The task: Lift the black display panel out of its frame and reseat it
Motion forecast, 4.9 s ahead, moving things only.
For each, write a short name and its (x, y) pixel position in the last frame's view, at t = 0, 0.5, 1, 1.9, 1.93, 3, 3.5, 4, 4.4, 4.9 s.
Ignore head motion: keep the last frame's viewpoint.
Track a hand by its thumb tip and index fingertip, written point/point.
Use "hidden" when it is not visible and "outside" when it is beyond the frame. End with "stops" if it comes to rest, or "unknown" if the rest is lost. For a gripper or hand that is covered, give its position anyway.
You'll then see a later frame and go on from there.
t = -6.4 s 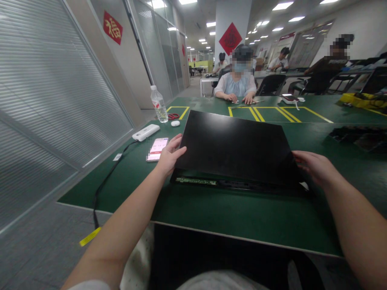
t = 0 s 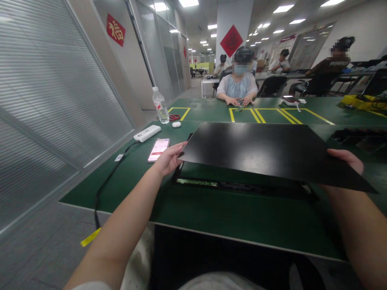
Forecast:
black display panel: (261, 150) (250, 152) (234, 149) (229, 151) (229, 151) (233, 154) stops
left hand: (183, 149)/(188, 142) (177, 145)/(182, 140) (174, 145)/(177, 137) (172, 146)/(176, 138) (173, 146)/(176, 138) (180, 156)/(187, 141) (187, 152)/(184, 142) (187, 154)/(184, 143) (189, 153)/(187, 144) (189, 153)/(190, 144)

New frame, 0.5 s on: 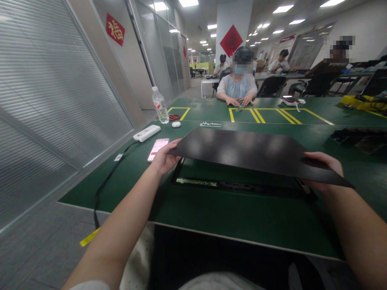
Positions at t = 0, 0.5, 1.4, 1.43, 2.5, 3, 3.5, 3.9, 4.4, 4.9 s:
black display panel: (249, 151) (234, 148) (228, 151) (228, 151) (232, 154) stops
left hand: (177, 145)/(182, 140) (173, 145)/(177, 137) (172, 146)/(176, 138) (172, 146)/(176, 138) (180, 156)/(186, 141) (186, 152)/(183, 142) (187, 154)/(183, 143) (189, 153)/(187, 143) stops

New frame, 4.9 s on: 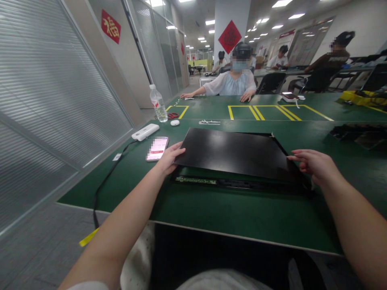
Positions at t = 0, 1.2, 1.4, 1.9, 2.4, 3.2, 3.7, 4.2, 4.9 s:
right hand: (293, 156)/(293, 153) (289, 159)/(286, 156) (288, 159)/(286, 156) (288, 158)/(285, 156) stops

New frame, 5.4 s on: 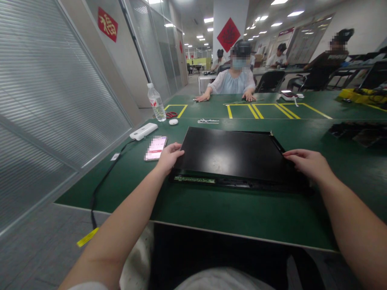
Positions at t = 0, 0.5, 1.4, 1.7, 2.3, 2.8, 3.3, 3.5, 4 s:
left hand: (186, 152)/(183, 147) (185, 157)/(185, 153) (185, 158)/(185, 153) (185, 159)/(185, 154) (185, 159)/(185, 153) (188, 157)/(187, 149) (196, 173)/(197, 165) (196, 174)/(195, 167) (190, 175)/(195, 166)
right hand: (287, 157)/(283, 156) (286, 157)/(283, 156) (286, 157)/(284, 156) (286, 157)/(284, 156) (286, 157)/(284, 156) (286, 157)/(284, 157) (276, 164)/(271, 154) (270, 172)/(263, 156) (268, 176)/(260, 161)

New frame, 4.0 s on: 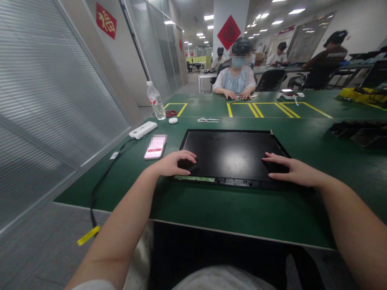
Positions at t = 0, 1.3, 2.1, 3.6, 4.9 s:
left hand: (190, 174)/(195, 164) (189, 173)/(197, 162) (181, 150)/(179, 144) (182, 149)/(180, 140) (190, 153)/(185, 152)

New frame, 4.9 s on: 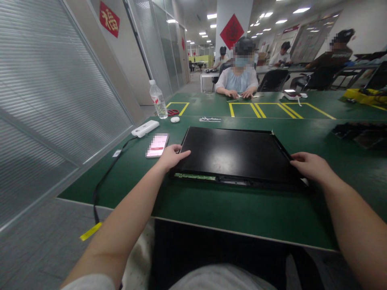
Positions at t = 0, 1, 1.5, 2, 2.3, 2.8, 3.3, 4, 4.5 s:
black display panel: (235, 152) (239, 142) (257, 144) (274, 145) (289, 137) hidden hidden (327, 141) hidden
left hand: (192, 152)/(187, 151) (189, 146)/(184, 140) (190, 144)/(186, 143) (190, 146)/(188, 144) (188, 150)/(188, 146) (189, 154)/(190, 150) stops
right hand: (291, 162)/(289, 160) (298, 145)/(294, 149) (319, 141)/(304, 140) (326, 149)/(325, 145) (336, 142)/(326, 137) unknown

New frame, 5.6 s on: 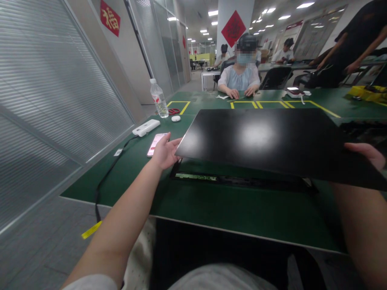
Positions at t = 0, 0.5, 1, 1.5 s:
black display panel: (269, 142) (240, 147) (223, 143) (228, 146)
left hand: (173, 132)/(186, 139) (173, 137)/(179, 132) (170, 135)/(173, 131) (178, 139)/(179, 134)

